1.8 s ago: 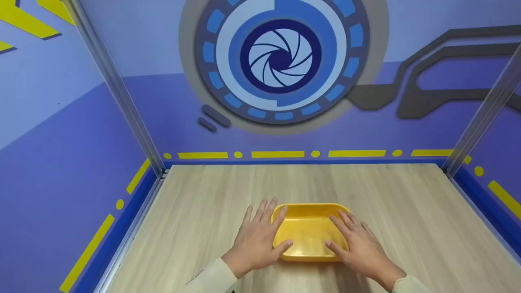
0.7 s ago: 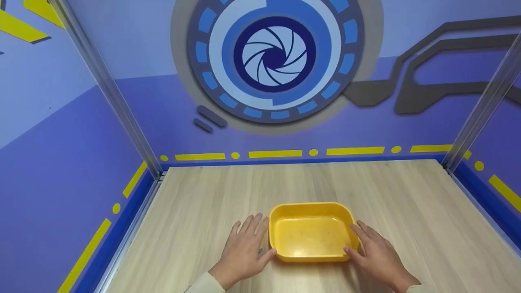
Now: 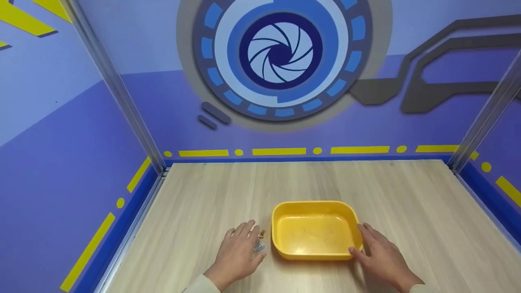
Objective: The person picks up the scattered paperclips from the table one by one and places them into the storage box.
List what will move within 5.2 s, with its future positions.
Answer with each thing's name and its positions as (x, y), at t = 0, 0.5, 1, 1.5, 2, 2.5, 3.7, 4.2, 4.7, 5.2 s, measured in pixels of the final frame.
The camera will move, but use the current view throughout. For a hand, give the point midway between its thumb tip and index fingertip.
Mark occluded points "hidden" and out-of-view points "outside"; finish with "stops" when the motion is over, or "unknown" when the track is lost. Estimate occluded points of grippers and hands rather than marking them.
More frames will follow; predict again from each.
left hand: (267, 242) (259, 246) (253, 251) (248, 253) (253, 254) (252, 257) (252, 247) (252, 242) (259, 238) (268, 232)

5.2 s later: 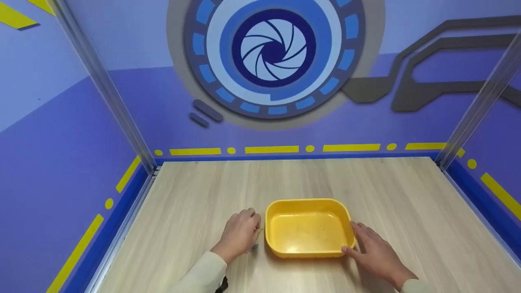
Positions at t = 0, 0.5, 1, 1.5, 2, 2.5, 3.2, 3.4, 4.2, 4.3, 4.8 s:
green paperclip: hidden (276, 229) (287, 229) (294, 228) (293, 238) stops
left hand: (262, 231) (277, 230) (288, 229) (294, 229) (295, 228) (293, 226) (285, 224) (283, 224) (274, 226) (273, 226) (266, 227)

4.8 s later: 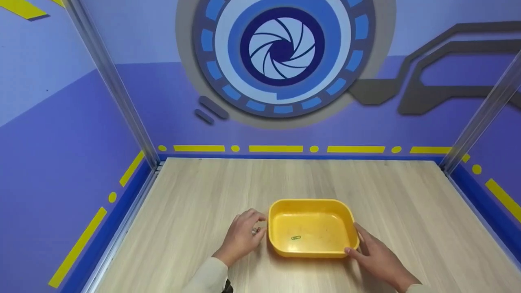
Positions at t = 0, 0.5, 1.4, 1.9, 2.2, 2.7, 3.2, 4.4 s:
left hand: (269, 226) (265, 227) (255, 228) (251, 227) (251, 228) (253, 231) (255, 231) (258, 235)

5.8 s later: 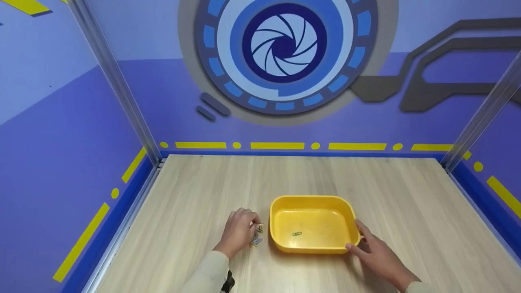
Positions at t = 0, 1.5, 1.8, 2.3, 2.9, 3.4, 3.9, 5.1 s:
white paperclip: hidden hidden hidden hidden hidden (290, 218) (293, 217) (286, 229)
left hand: (261, 226) (275, 219) (278, 218) (283, 219) (290, 220) (293, 219) (296, 218) (291, 218)

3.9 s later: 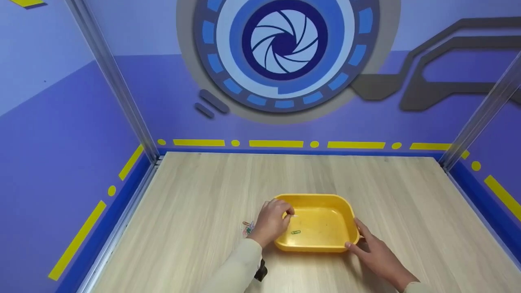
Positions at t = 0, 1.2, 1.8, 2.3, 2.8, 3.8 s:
white paperclip: (292, 216) (285, 228) stops
left hand: (295, 217) (290, 216) (286, 215) (278, 213) (271, 214) (264, 220)

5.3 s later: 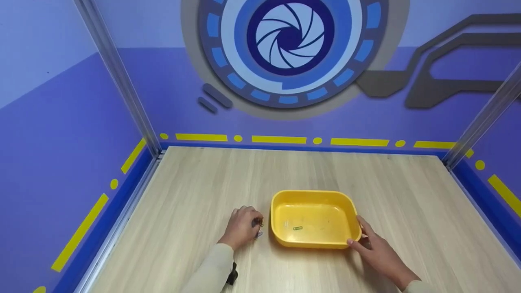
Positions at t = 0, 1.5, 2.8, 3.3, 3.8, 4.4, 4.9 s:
yellow paperclip: hidden hidden (265, 218) (270, 213) (280, 210) (288, 213) (291, 213)
left hand: (264, 225) (265, 226) (269, 218) (274, 213) (282, 212) (291, 214) (293, 214)

